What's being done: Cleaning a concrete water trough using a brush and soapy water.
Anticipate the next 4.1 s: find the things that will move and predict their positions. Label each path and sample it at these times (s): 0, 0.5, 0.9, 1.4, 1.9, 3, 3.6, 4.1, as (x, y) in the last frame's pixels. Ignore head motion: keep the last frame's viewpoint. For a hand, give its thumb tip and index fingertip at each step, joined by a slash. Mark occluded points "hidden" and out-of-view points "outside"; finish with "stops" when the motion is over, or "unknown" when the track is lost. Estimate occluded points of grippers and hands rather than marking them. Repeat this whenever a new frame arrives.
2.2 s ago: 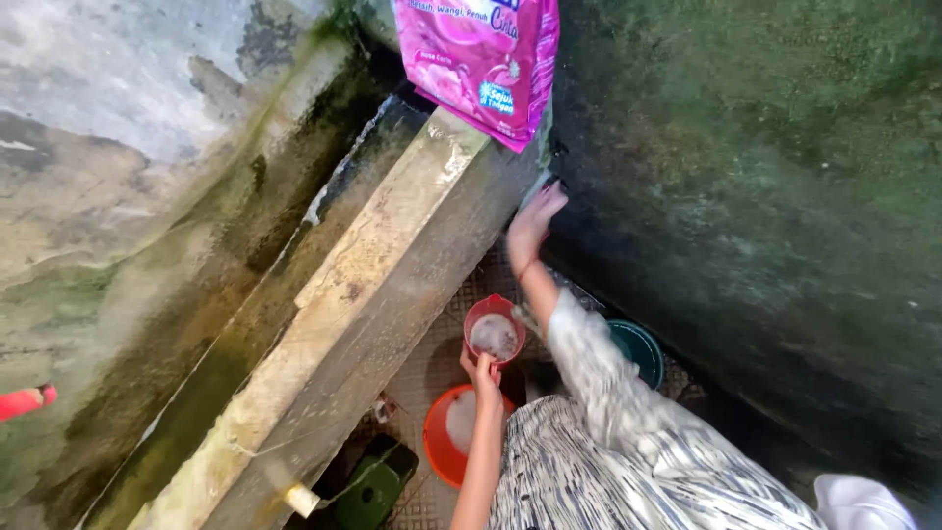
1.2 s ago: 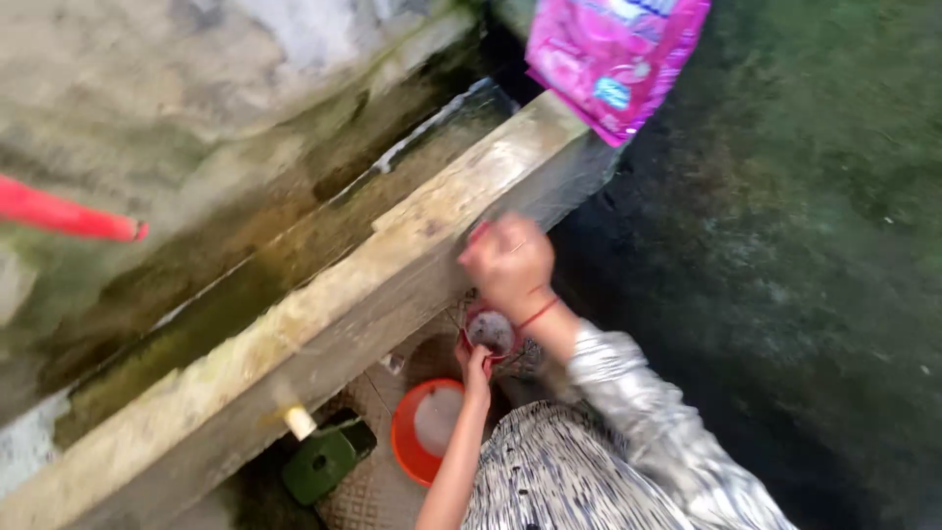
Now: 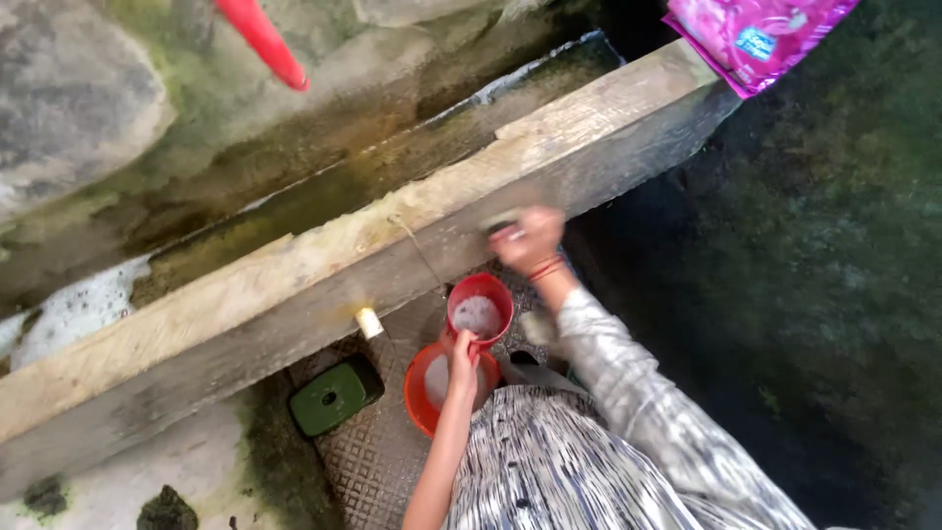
red plastic water dipper: (480, 308) (457, 321) (448, 349) (405, 378) (401, 400) (373, 384) (346, 395) (395, 399)
small dark scrub brush: (502, 227) (490, 244) (457, 267) (376, 348) (405, 388) (315, 392) (352, 318) (386, 392)
left hand: (470, 334)/(455, 320) (454, 346)/(442, 337) (444, 372)/(438, 367) (402, 395)/(384, 382) (399, 423)/(367, 398) (358, 409)/(348, 384) (327, 418)/(325, 397) (377, 416)/(365, 390)
right hand: (504, 225)/(528, 220) (492, 242)/(509, 227) (459, 262)/(475, 254) (371, 363)/(371, 338) (402, 407)/(403, 383) (318, 390)/(326, 359) (327, 338)/(361, 321) (373, 389)/(393, 375)

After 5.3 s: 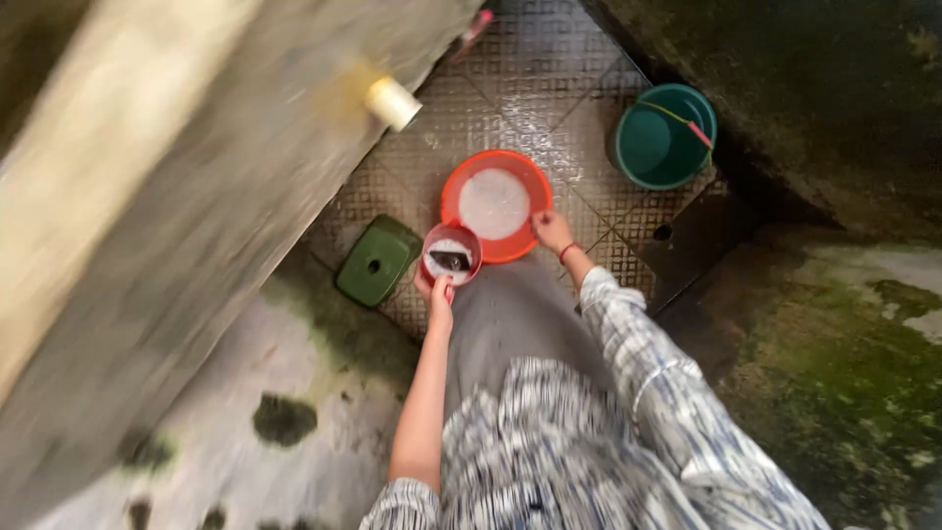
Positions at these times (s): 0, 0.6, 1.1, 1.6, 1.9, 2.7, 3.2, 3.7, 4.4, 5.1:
red plastic water dipper: (450, 255) (477, 229) (480, 225) (495, 218) (506, 216) (506, 218) (500, 217) (496, 222) (477, 246) (428, 320)
small dark scrub brush: (450, 261) (477, 230) (478, 227) (494, 224) (503, 222) (503, 223) (498, 222) (494, 225) (478, 255) (434, 330)
orange plastic bucket: (496, 205) (489, 208) (491, 182) (561, 195) (587, 200) (586, 218) (533, 163) (535, 170) (558, 206) (558, 206)
left hand: (447, 273)/(424, 257) (473, 245)/(453, 229) (475, 239)/(454, 229) (492, 233)/(468, 224) (502, 229)/(479, 220) (501, 230)/(479, 221) (495, 231)/(472, 220) (491, 234)/(469, 223) (466, 253)/(443, 241) (426, 346)/(402, 333)
right hand: (530, 214)/(531, 220) (527, 235)/(539, 235) (525, 221)/(527, 221) (558, 194)/(567, 166) (568, 183)/(579, 159) (558, 181)/(566, 171) (553, 201)/(559, 197) (553, 214)/(551, 212) (492, 233)/(490, 221) (447, 307)/(429, 290)

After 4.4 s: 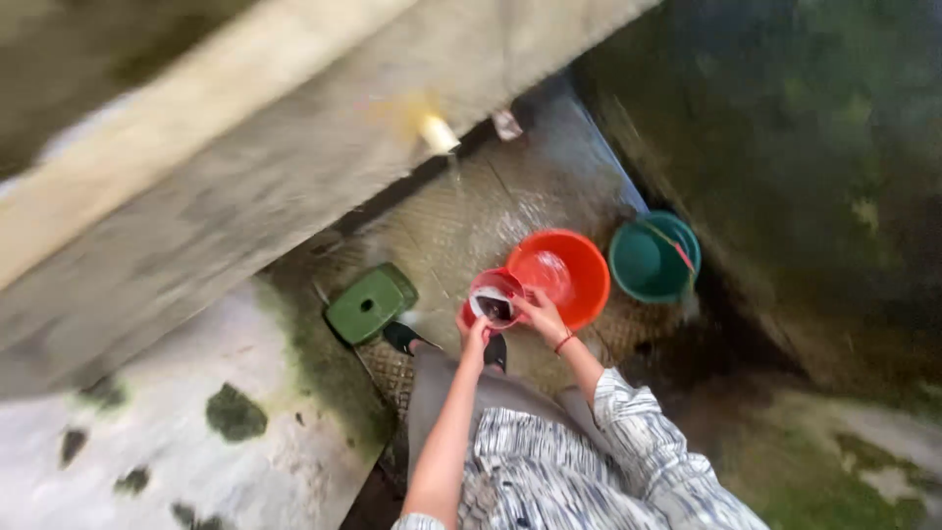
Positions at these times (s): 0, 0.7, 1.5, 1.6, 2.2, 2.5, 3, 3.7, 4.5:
red plastic water dipper: (495, 299) (425, 378) (409, 354) (406, 361) (379, 364) (388, 351) (412, 191) outside outside
small dark scrub brush: (493, 308) (434, 367) (428, 342) (427, 346) (419, 339) (429, 334) (449, 207) outside outside
left hand: (483, 303)/(463, 288) (423, 381)/(401, 364) (415, 361)/(399, 336) (414, 358)/(399, 334) (382, 354)/(383, 324) (399, 350)/(396, 318) (423, 249)/(411, 217) outside outside
right hand: (512, 289)/(512, 279) (453, 348)/(439, 327) (445, 332)/(438, 306) (442, 337)/(435, 308) (431, 347)/(425, 314) (440, 340)/(434, 303) (478, 185)/(461, 133) outside (191, 33)/(171, 29)

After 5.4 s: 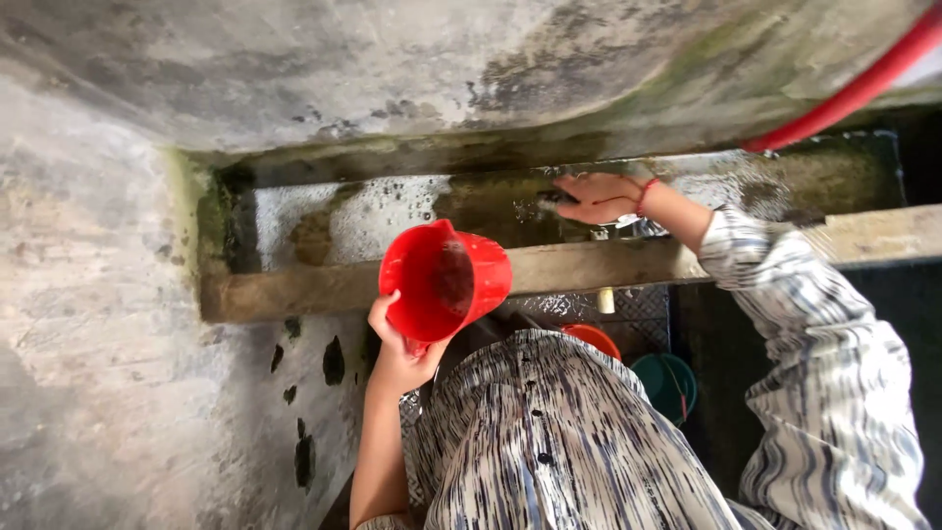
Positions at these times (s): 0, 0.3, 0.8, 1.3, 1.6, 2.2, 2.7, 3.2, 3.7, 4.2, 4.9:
red plastic water dipper: (443, 281) (473, 272) (281, 294) (199, 281) (216, 277) stops
small dark scrub brush: (556, 200) (513, 184) (322, 209) (236, 184) (368, 148) (354, 195) (342, 211) (339, 206) (355, 210) (386, 166) (346, 176)
left hand: (451, 331)/(401, 294) (441, 322)/(420, 295) (290, 330)/(277, 322) (228, 328)/(184, 334) (357, 282)/(345, 282) (385, 239)/(373, 225) (384, 237)/(372, 218) (383, 238)/(376, 218) (383, 239)/(378, 219) (388, 238)/(380, 216) (389, 245)/(382, 220)
right hand: (554, 206)/(559, 175) (510, 199)/(511, 166) (317, 250)/(318, 192) (222, 200)/(245, 169) (371, 157)/(357, 134) (382, 202)/(339, 207) (359, 211)/(320, 216) (348, 209)/(308, 200) (374, 186)/(344, 207) (403, 186)/(370, 184) (373, 179)/(346, 180)

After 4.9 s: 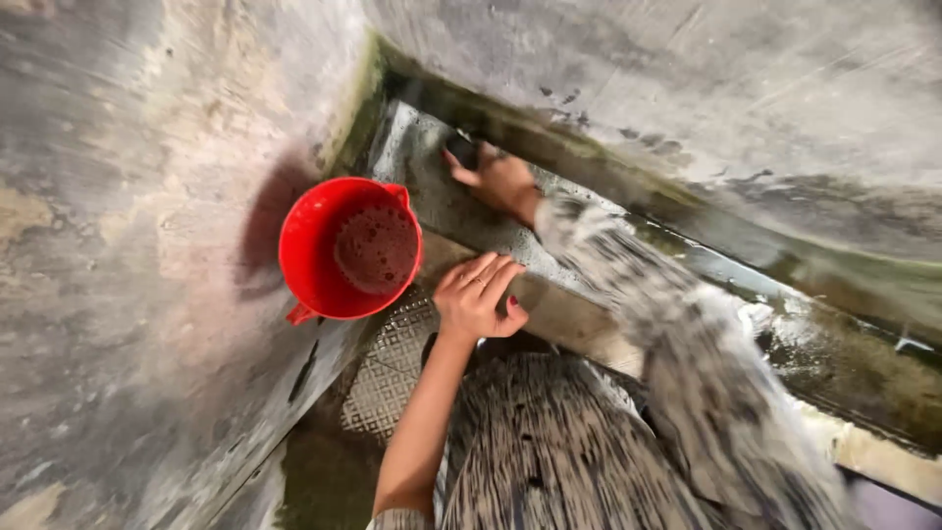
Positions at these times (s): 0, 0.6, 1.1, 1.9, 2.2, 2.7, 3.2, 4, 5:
small dark scrub brush: (464, 152) (434, 160) (447, 181) (528, 179) (676, 262) (658, 250) (591, 224) (663, 252) (580, 250)
left hand: (511, 286)/(516, 257) (512, 292)/(519, 264) (516, 295)/(523, 263) (522, 299)/(529, 268) (521, 303)/(527, 271) (519, 299)/(525, 270) (522, 303)/(530, 274) (516, 291)/(520, 262) (607, 307)/(603, 296)
right hand: (487, 169)/(461, 155) (465, 174)/(416, 160) (476, 189)/(441, 201) (533, 208)/(518, 188) (681, 280)/(664, 250) (657, 258)/(647, 240) (609, 239)/(586, 223) (680, 255)/(633, 254) (590, 270)/(571, 268)

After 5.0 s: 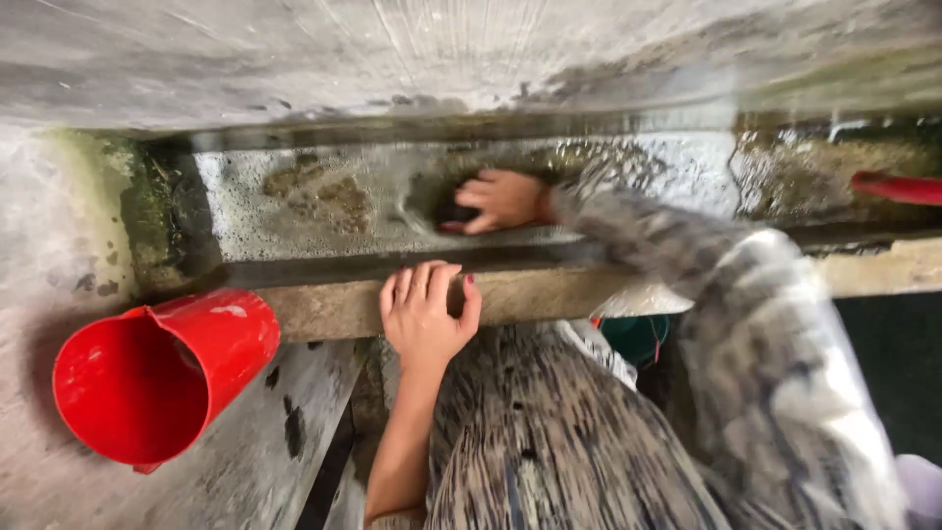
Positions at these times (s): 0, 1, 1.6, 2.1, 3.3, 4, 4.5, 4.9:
small dark scrub brush: (459, 208) (542, 208) (518, 195) (552, 159) (519, 209) (551, 238) (642, 246) (628, 247)
left hand: (462, 279)/(454, 270) (456, 278)/(455, 271) (457, 274)/(456, 271) (460, 278)/(461, 268) (507, 229)/(526, 196) (555, 261)/(583, 244) (628, 267)/(657, 259) (618, 271)/(642, 269)
right hand: (483, 220)/(456, 232) (559, 229)/(532, 237) (526, 207)/(522, 192) (558, 158)/(529, 151) (678, 259)/(681, 249) (694, 278)/(698, 274) (676, 285)/(686, 275) (672, 291)/(682, 281)

